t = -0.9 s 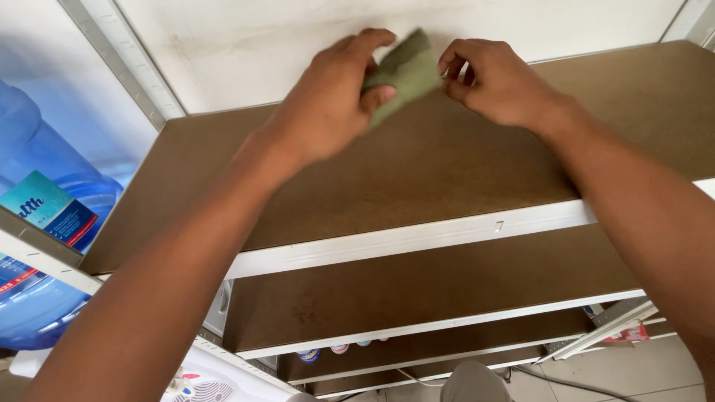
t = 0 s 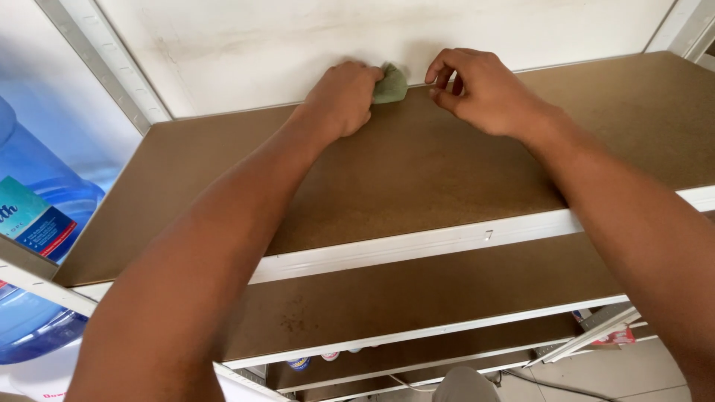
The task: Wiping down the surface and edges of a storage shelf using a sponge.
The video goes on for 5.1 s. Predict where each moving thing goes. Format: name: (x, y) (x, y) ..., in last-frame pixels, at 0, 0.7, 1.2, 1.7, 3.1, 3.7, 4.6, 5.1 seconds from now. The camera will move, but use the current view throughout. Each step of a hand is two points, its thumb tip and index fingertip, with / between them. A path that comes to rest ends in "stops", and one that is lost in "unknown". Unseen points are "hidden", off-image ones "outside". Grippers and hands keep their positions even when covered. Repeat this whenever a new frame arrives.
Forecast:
green sponge: (389, 85) (437, 169) (461, 198) (410, 66) (435, 160) (404, 106) (462, 208) (481, 209)
left hand: (361, 106)/(375, 84) (393, 187)/(402, 193) (424, 194)/(413, 199) (385, 78)/(394, 40) (351, 81)/(355, 73) (345, 89)/(350, 78) (346, 100)/(350, 105) (348, 107)/(353, 113)
right hand: (437, 96)/(434, 86) (442, 95)/(436, 84) (443, 75)/(434, 74) (424, 82)/(413, 48) (487, 164)/(442, 147) (430, 109)/(398, 86) (476, 207)/(466, 206) (497, 200)/(475, 196)

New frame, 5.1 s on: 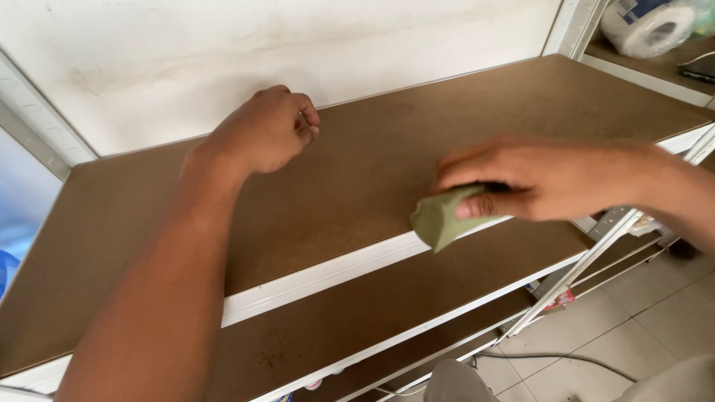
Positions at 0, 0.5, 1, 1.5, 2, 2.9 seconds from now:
green sponge: (447, 217) (355, 83) (370, 109) (435, 176) (439, 159) (369, 86)
left hand: (303, 132)/(308, 137) (299, 136)/(306, 137) (300, 137)/(307, 138) (297, 140)/(303, 142) (285, 134)/(305, 140) (300, 148)/(312, 154)
right hand: (461, 207)/(439, 206) (376, 96)/(351, 66) (386, 114)/(369, 103) (456, 178)/(435, 175) (479, 165)/(441, 149) (393, 96)/(371, 66)

